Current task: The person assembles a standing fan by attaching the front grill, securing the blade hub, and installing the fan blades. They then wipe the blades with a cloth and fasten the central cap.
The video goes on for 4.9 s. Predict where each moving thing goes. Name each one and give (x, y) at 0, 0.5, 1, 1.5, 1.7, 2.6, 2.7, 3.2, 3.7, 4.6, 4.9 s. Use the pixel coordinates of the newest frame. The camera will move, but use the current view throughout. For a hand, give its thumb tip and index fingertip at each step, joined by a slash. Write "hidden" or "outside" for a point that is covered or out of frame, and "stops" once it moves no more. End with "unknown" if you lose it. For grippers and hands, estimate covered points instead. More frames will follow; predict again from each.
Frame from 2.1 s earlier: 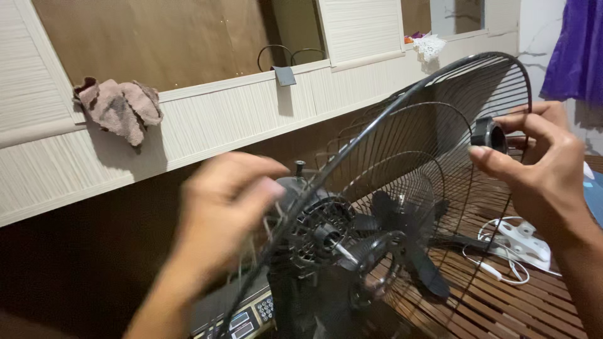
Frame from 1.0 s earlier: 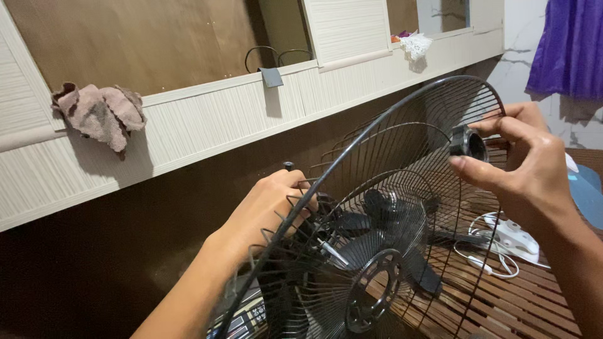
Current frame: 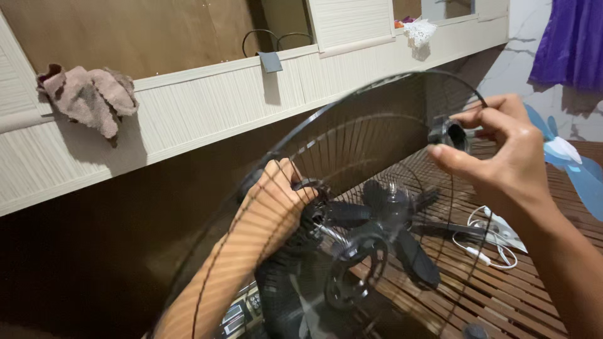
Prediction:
black wire fan grill: (349, 235) (309, 215) (304, 209) (295, 213) (292, 213) (292, 216) (290, 215) (292, 212) (292, 212) (286, 200) (283, 200)
black plastic locking nut: (449, 136) (426, 119) (416, 124) (405, 130) (402, 135) (436, 159) (437, 160) (433, 170) (427, 181) (408, 176) (404, 181)
left hand: (309, 199)/(306, 186) (270, 209)/(263, 176) (218, 282)/(199, 263) (308, 279)/(311, 257) (307, 283)/(309, 263) (320, 294)/(316, 281) (320, 298)/(316, 283) (314, 287)/(309, 270) (314, 283)/(308, 260) (308, 241)/(308, 226) (300, 228)/(299, 212)
right hand: (435, 152)/(454, 130) (412, 131)/(431, 119) (401, 133)/(420, 124) (388, 140)/(409, 130) (386, 143)/(409, 135) (428, 154)/(434, 153) (431, 154)/(436, 154) (428, 163)/(435, 166) (424, 174)/(430, 178) (406, 167)/(404, 172) (400, 173)/(402, 176)

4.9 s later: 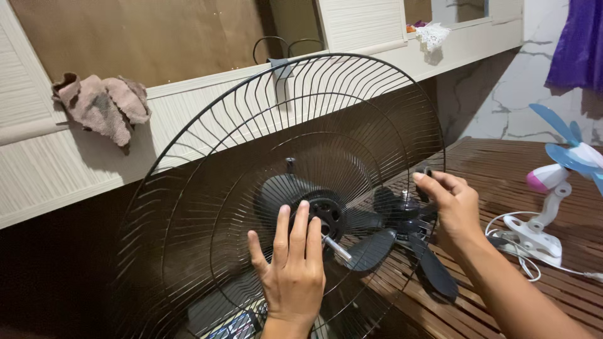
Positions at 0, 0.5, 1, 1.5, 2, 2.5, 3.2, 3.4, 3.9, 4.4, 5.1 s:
black wire fan grill: (297, 207) (292, 205) stops
black plastic locking nut: (424, 186) (350, 256) (320, 236) stops
left hand: (316, 237)/(314, 220) (314, 234)/(309, 212) (296, 251)/(284, 213) (296, 246)/(286, 213) (296, 246)/(288, 211) (293, 244)/(287, 211) (291, 247)/(287, 211) (291, 248)/(286, 213) (293, 248)/(285, 213) (294, 246)/(288, 212) (297, 251)/(289, 212)
right hand: (420, 177)/(421, 180) (344, 282)/(349, 222) (317, 259)/(326, 211) (311, 255)/(320, 208) (316, 258)/(315, 220) (322, 260)/(316, 223) (319, 262)/(307, 221) (323, 258)/(303, 226) (313, 257)/(318, 214) (314, 256)/(328, 213) (317, 259)/(313, 217)

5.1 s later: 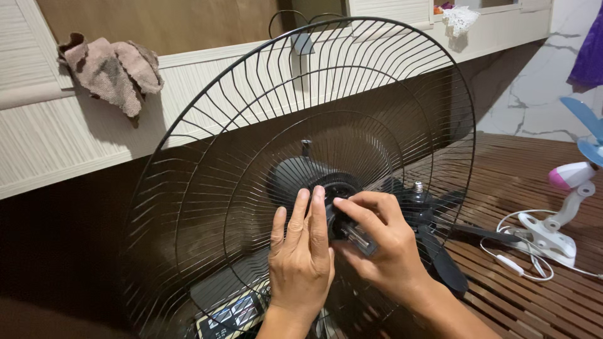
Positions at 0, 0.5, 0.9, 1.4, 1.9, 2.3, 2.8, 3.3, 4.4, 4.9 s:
left hand: (316, 236)/(313, 194) (312, 232)/(314, 195) (316, 231)/(320, 198) (323, 234)/(322, 200) (316, 234)/(323, 200) (315, 238)/(320, 211) (324, 236)/(322, 213) (323, 237)/(322, 212) (319, 236)/(322, 208) (320, 232)/(320, 207)
right hand: (338, 246)/(338, 201) (343, 247)/(327, 205) (340, 246)/(327, 203) (334, 240)/(340, 194) (329, 226)/(354, 202) (332, 251)/(334, 201) (330, 241)/(338, 201) (333, 245)/(332, 200) (333, 236)/(343, 197) (333, 240)/(341, 194)

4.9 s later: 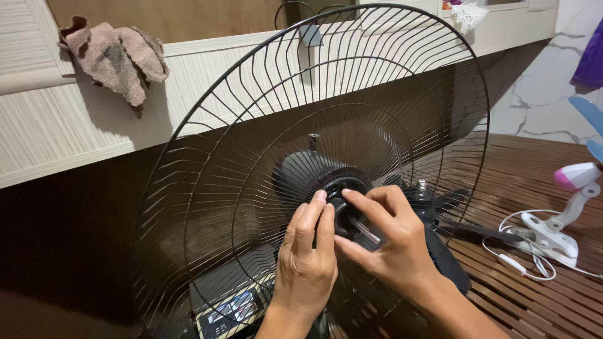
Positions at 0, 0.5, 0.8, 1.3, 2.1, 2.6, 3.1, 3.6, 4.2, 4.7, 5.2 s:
right hand: (339, 236)/(349, 189) (339, 238)/(353, 190) (343, 243)/(358, 191) (346, 240)/(362, 197) (341, 235)/(362, 197) (343, 239)/(360, 183) (345, 237)/(362, 196) (343, 238)/(369, 213) (353, 236)/(356, 192) (358, 240)/(353, 191) (362, 234)/(339, 195)

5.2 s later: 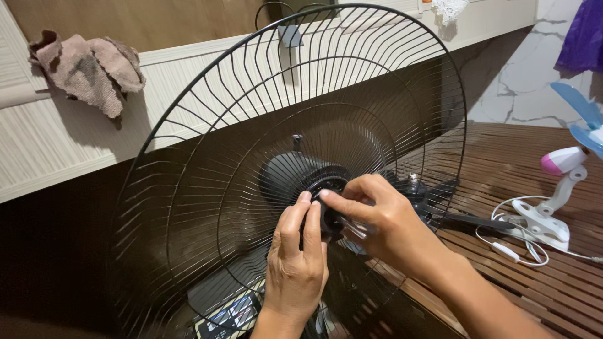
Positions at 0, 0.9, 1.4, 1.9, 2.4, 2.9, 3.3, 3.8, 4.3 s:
black wire fan grill: (301, 180) (304, 178) (315, 198) (321, 186) (318, 183) (317, 186) (313, 190) (309, 191) (309, 188)
black plastic locking nut: (332, 216) (334, 210) (337, 221) (339, 217) (340, 216) (374, 237) (474, 221) (482, 229) (427, 219)
left hand: (320, 239)/(314, 201) (317, 233)/(319, 205) (322, 246)/(316, 209) (325, 238)/(327, 204) (322, 237)/(327, 210) (333, 239)/(329, 211) (336, 240)/(331, 216) (334, 244)/(328, 222) (333, 243)/(327, 220)
right hand: (349, 233)/(322, 197) (337, 236)/(342, 189) (337, 246)/(343, 195) (338, 241)/(347, 193) (332, 243)/(352, 193) (364, 265)/(382, 216) (524, 229)/(441, 213) (524, 235)/(438, 214) (427, 240)/(437, 204)

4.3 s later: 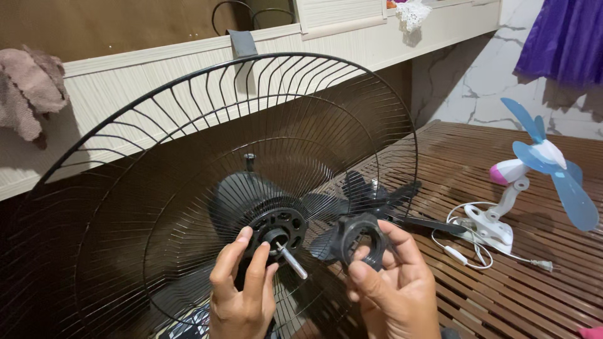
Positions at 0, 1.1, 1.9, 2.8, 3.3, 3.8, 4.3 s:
black wire fan grill: (250, 211) (259, 212) (256, 213) (261, 212) stops
black plastic locking nut: (362, 243) (342, 273) (282, 246) stops
left hand: (274, 266)/(265, 245) (274, 266)/(265, 242) (258, 265)/(258, 241) (262, 263)/(261, 241) stops
right hand: (358, 267)/(374, 226) (319, 303)/(346, 242) (275, 269)/(289, 226) (276, 270)/(290, 223) (283, 270)/(288, 223) (294, 263)/(289, 233) (300, 266)/(293, 233)

